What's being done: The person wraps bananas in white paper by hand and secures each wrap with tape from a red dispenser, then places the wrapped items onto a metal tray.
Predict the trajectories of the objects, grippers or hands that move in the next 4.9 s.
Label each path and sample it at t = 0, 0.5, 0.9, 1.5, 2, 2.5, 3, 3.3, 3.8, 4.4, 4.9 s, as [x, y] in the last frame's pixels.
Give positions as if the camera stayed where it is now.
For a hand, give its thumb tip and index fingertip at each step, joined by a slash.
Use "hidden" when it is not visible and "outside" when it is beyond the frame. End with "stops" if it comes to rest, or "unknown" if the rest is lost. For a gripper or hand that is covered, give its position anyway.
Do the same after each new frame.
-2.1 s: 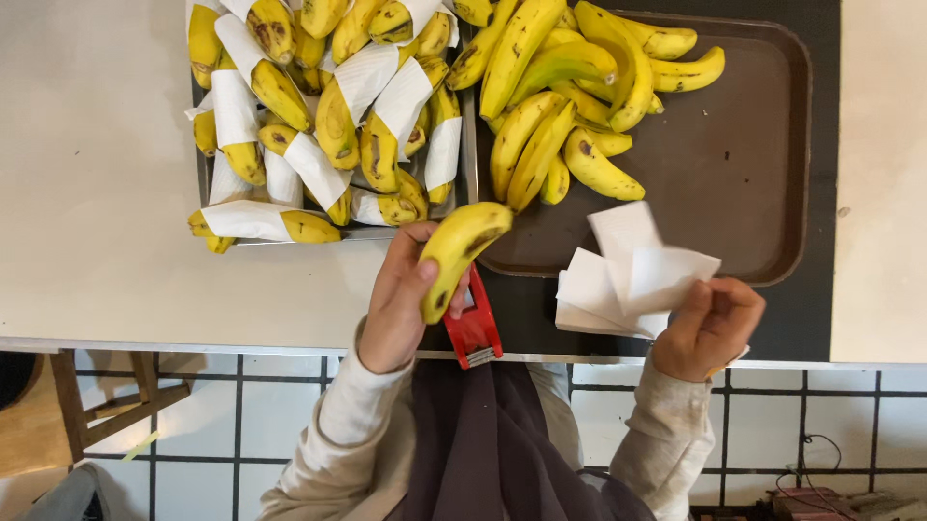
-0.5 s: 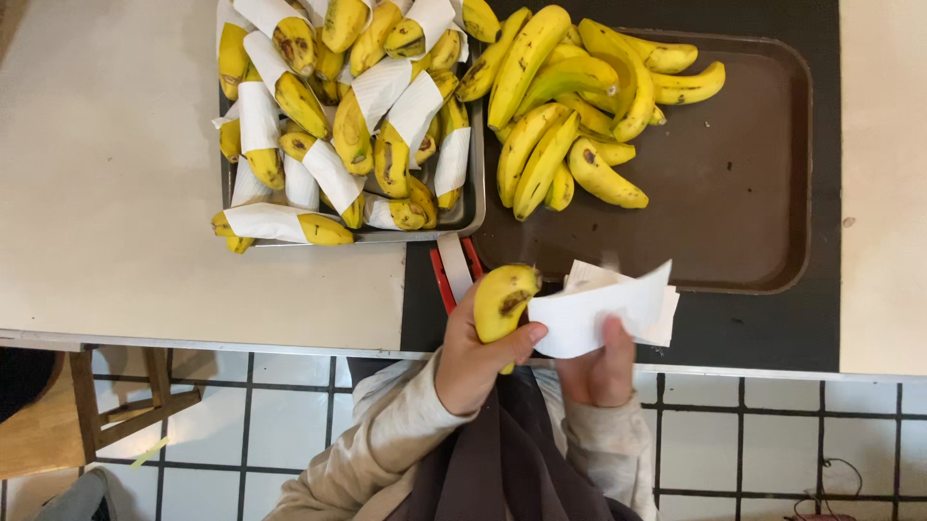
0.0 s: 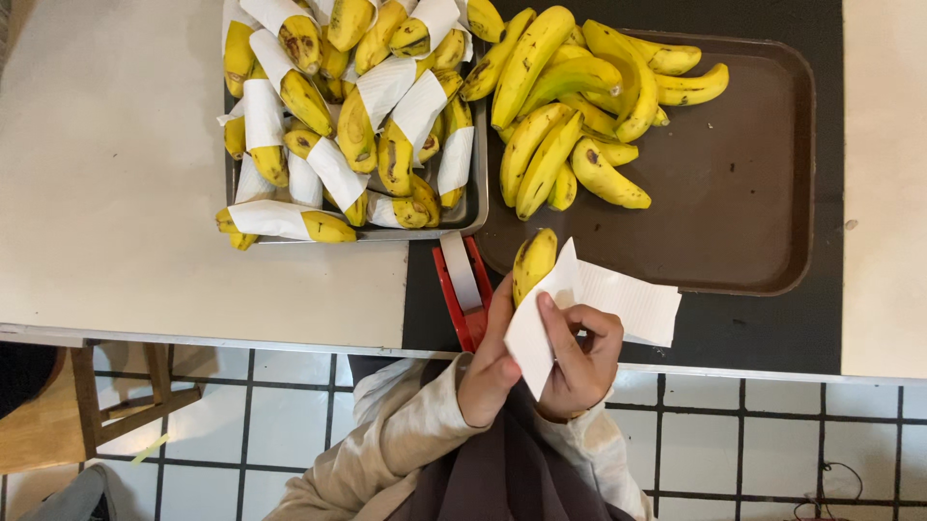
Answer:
yellow banana with a dark bruise: [532, 282] [518, 278] [543, 287] [537, 295] [547, 302] [548, 300] [563, 309] [567, 312] [556, 312] [545, 305] [519, 313]
white paper sheet: [540, 321] [527, 300] [527, 314] [539, 324] [539, 331] [531, 334] [540, 292] [536, 293] [534, 320] [526, 321] [521, 349]
left hand: [513, 364]/[525, 268] [520, 332]/[506, 265] [536, 321]/[528, 260] [541, 351]/[524, 277] [550, 348]/[545, 282] [519, 325]/[539, 271] [549, 352]/[516, 288] [551, 351]/[532, 285] [531, 350]/[535, 312] [515, 370]/[525, 336] [500, 339]/[516, 266]
right hand: [529, 330]/[547, 304] [530, 359]/[543, 295] [559, 323]/[579, 275] [578, 308]/[590, 280] [576, 296]/[612, 285] [564, 332]/[557, 295] [552, 359]/[557, 311] [553, 360]/[562, 310] [543, 348]/[554, 302] [534, 340]/[550, 290] [522, 357]/[538, 295]

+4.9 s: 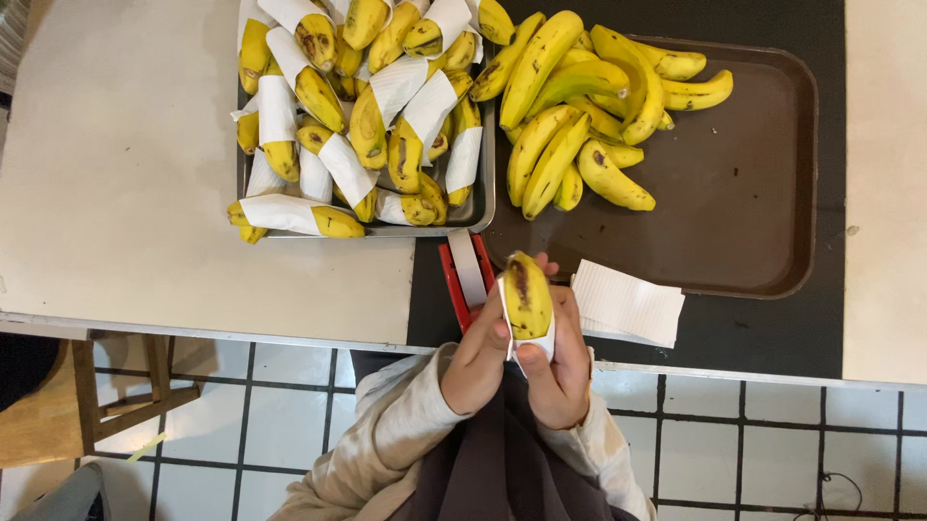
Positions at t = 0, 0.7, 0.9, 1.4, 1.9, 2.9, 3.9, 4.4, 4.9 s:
yellow banana with a dark bruise: [529, 307] [495, 290] [490, 289] [490, 290] [490, 284] [501, 289] [481, 289] [449, 304] [414, 331]
white paper sheet: [530, 342] [505, 319] [511, 319] [509, 313] [497, 304] [507, 313] [488, 304] [467, 316] [427, 339]
left hand: [511, 330]/[526, 260] [468, 296]/[517, 269] [466, 297]/[513, 267] [476, 318]/[514, 279] [470, 309]/[510, 267] [495, 323]/[519, 281] [491, 315]/[494, 280] [468, 316]/[458, 279] [427, 338]/[419, 315]
right hand: [530, 350]/[546, 291] [498, 340]/[524, 290] [512, 331]/[522, 305] [487, 336]/[498, 320] [493, 330]/[501, 324] [501, 322]/[519, 315] [498, 338]/[518, 313] [482, 343]/[492, 321] [473, 384]/[490, 351]

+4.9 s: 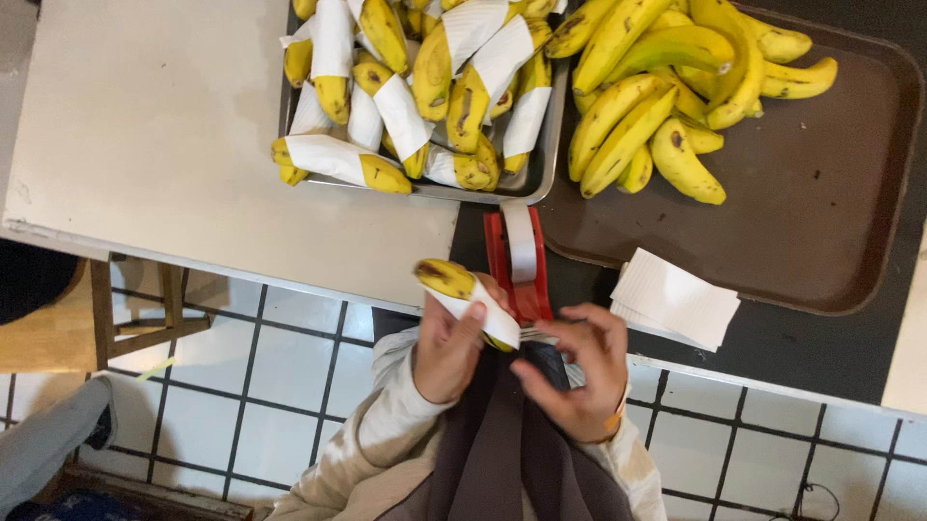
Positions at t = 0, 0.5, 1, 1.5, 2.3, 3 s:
yellow banana with a dark bruise: [466, 301] [485, 295] [491, 299] [488, 296] [470, 314] [470, 307]
left hand: [481, 311]/[472, 285] [493, 318]/[494, 273] [488, 311]/[491, 268] [502, 312]/[496, 263] [493, 333]/[475, 312] [484, 321]/[473, 303]
right hand: [519, 364]/[542, 333] [515, 328]/[519, 322] [517, 331]/[507, 335] [515, 339]/[502, 348] [531, 342]/[533, 314] [530, 365]/[534, 382]

